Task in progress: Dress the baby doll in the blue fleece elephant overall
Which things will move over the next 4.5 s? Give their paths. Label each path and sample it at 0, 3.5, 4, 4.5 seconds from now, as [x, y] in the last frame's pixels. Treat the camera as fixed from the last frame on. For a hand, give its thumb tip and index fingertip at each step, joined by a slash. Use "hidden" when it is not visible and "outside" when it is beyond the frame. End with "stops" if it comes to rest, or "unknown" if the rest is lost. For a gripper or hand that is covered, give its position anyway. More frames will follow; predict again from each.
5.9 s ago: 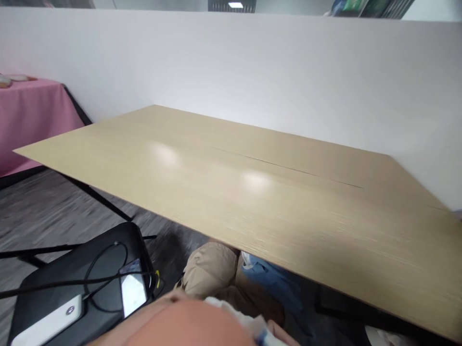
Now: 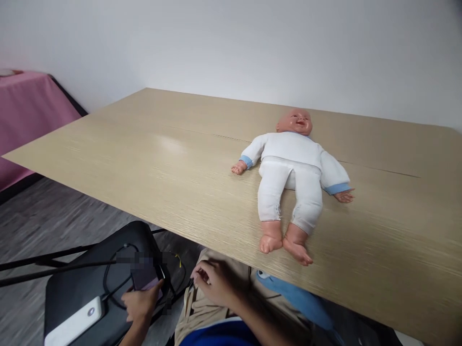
smartphone with cable attached: [144, 274] [184, 263] stops
left hand: [162, 277]/[131, 285] [170, 258]/[180, 251] stops

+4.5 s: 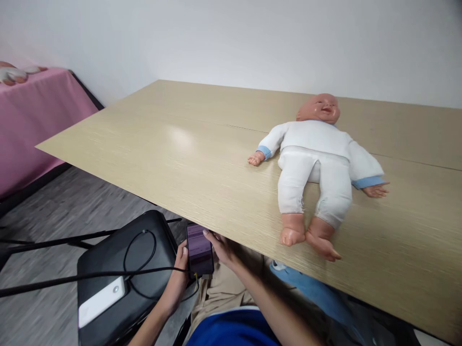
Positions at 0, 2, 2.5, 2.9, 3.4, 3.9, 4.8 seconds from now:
blue fleece elephant overall: [314, 294] [314, 294] [308, 321] outside [459, 198] [416, 167] [392, 159]
smartphone with cable attached: [200, 250] [104, 267] [104, 267] hidden hidden hidden hidden
left hand: [185, 246]/[194, 238] outside [289, 289]/[287, 267] [292, 337]/[291, 308] [438, 115]/[403, 119] [399, 93]/[416, 90] [409, 75]/[386, 84]
right hand: [206, 231]/[203, 223] [317, 310]/[304, 298] [329, 320]/[325, 313] unknown

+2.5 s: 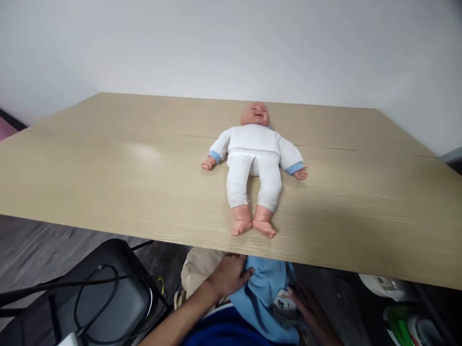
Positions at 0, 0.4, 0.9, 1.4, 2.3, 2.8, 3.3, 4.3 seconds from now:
blue fleece elephant overall: [266, 296] [294, 294] [291, 171] [289, 153] [277, 149] [275, 147] [272, 142] [281, 139]
left hand: [255, 275]/[254, 255] [236, 313]/[239, 289] [279, 118]/[269, 122] [269, 103]/[277, 101] [269, 92]/[262, 97] [277, 75]/[263, 84] [267, 113]/[275, 100] [270, 118]/[285, 103]

